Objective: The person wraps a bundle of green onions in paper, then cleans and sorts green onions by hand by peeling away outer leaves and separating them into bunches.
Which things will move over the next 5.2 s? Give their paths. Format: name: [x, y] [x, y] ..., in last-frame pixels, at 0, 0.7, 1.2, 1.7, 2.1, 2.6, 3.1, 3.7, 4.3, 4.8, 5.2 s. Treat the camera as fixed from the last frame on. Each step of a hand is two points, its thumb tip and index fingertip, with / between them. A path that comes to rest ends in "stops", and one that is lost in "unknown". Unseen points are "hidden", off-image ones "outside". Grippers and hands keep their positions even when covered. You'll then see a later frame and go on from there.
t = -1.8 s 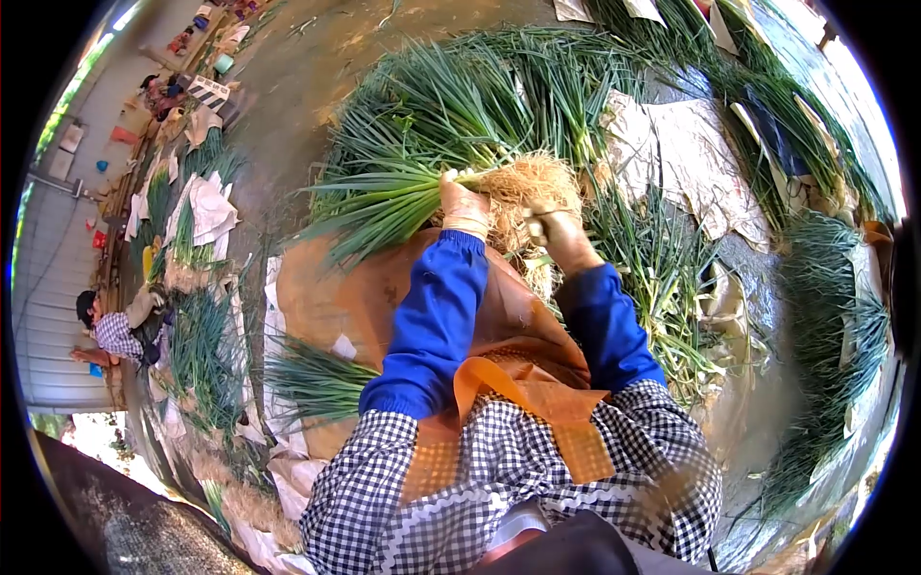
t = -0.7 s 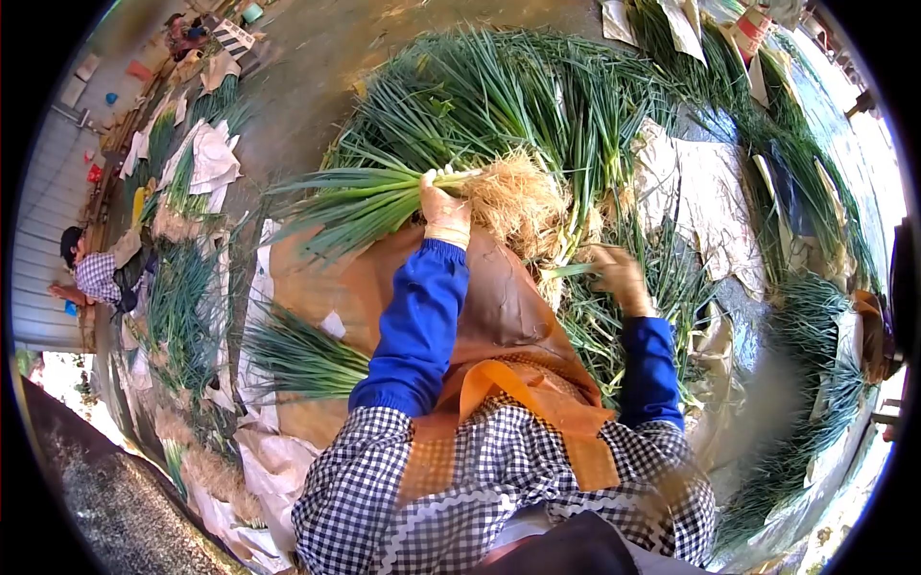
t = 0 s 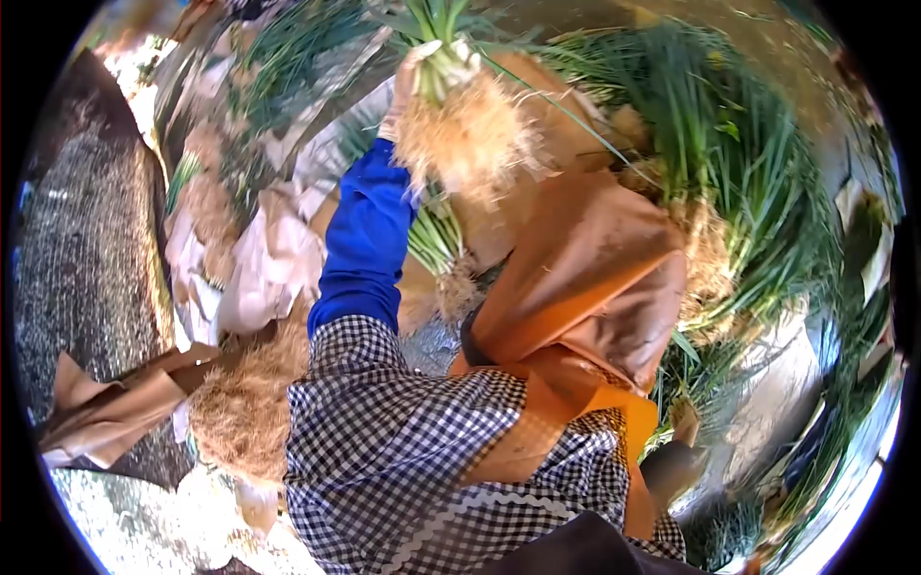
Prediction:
thick bunch of cleaned green onions: [446, 65] [443, 211] [439, 202] stops
loose bunch of green onions with roots: hidden hidden [710, 318] [735, 334] [725, 337] [736, 334] [721, 267] [703, 328] stops
left hand: [435, 49]/[463, 50] [480, 237]/[476, 237] [473, 274]/[468, 271] [717, 339]/[722, 327] [699, 378]/[700, 378] [710, 375]/[708, 372] [730, 343]/[724, 343] [692, 384]/[693, 383] [693, 376]/[695, 372] [693, 370]/[692, 370] [686, 374]/[690, 370]
right hand: [690, 397]/[683, 397] [672, 346]/[673, 340] [631, 450]/[632, 453] [717, 370]/[711, 364] [725, 407]/[715, 399] [706, 399]/[706, 396] [741, 315]/[740, 317] [730, 373]/[720, 359] [703, 377]/[703, 375] [726, 417]/[712, 419] [718, 420]/[710, 419]

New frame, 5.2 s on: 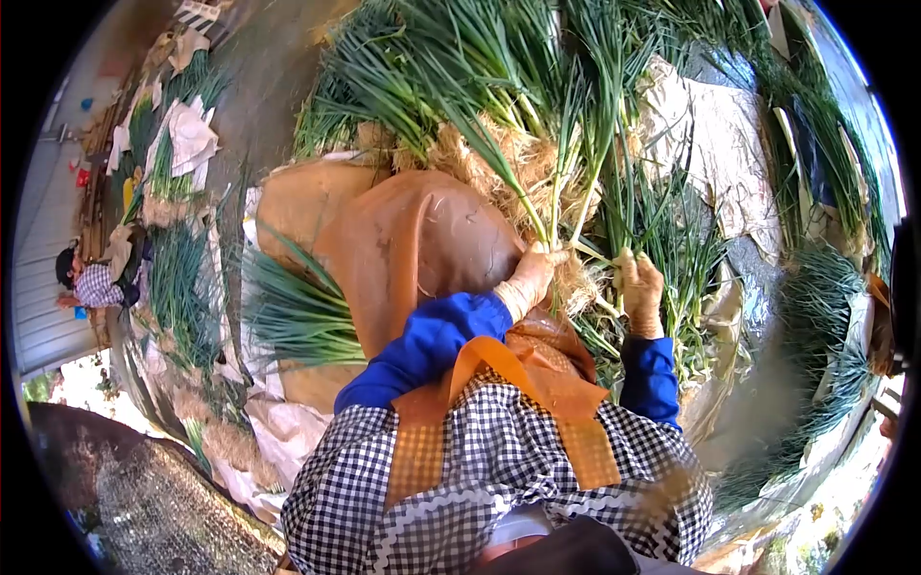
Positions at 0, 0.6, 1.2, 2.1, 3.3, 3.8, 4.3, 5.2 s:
loose bunch of green onions with roots: [547, 201] [539, 192] [541, 195] [538, 180] [517, 190] [521, 193] [523, 187] [526, 180]
left hand: [562, 250]/[566, 242] [561, 243]/[568, 242] [554, 234]/[559, 235] [547, 229]/[561, 233] [566, 253]/[566, 241] [565, 251]/[566, 250] [556, 237]/[562, 242] [547, 227]/[561, 231]
right hand: [621, 254]/[616, 260] [565, 166]/[557, 176] [662, 263]/[657, 263] [569, 328]/[548, 307] [575, 208]/[578, 222] [578, 235]/[592, 243] [694, 308]/[694, 309] [663, 296]/[668, 303]

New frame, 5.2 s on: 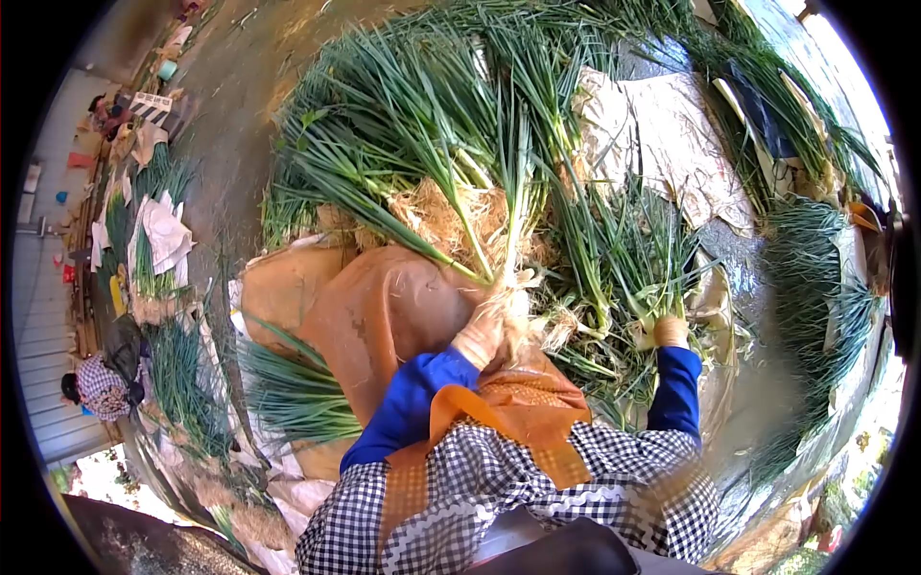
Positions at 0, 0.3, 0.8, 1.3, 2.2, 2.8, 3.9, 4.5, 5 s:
loose bunch of green onions with roots: [478, 236] [406, 207] [485, 252] [486, 246] [475, 254] [475, 255] [466, 272] [471, 265] [488, 274]
left hand: [505, 278]/[519, 280] [444, 249]/[462, 244] [545, 302]/[547, 296] [527, 294]/[531, 289] [532, 296]/[532, 288] [527, 300]/[531, 297] [538, 318]/[542, 310] [546, 328]/[543, 314] [546, 326]/[546, 316]
right hand: [641, 308]/[649, 313] [545, 212]/[554, 215] [561, 255]/[554, 256] [614, 298]/[613, 291] [522, 251]/[521, 252] [536, 276]/[545, 283] [550, 243]/[534, 265] [521, 277]/[544, 271] [607, 283]/[612, 279]

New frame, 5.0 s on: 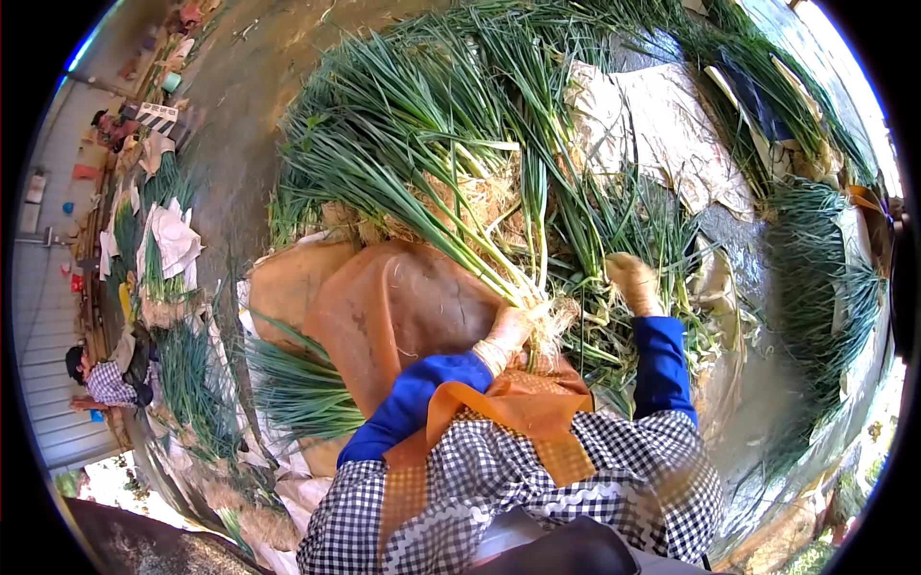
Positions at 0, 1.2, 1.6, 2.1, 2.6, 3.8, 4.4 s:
loose bunch of green onions with roots: [486, 259] [252, 193] [457, 253] [459, 253] [463, 257] [342, 176] [422, 237]
small clump of untrimmed green onions: hidden hidden hidden hidden hidden [532, 117] [524, 186]
left hand: [546, 308]/[545, 298] [252, 228]/[271, 182] [529, 294]/[532, 279] [532, 308]/[533, 295] [532, 312]/[539, 297] [396, 185]/[395, 163] [499, 259]/[506, 245]
right hand: [604, 264]/[610, 261] [520, 213]/[518, 218] [530, 261]/[511, 264] [524, 236]/[544, 243] [595, 218]/[600, 223] [540, 155]/[540, 154] [544, 244]/[533, 233]

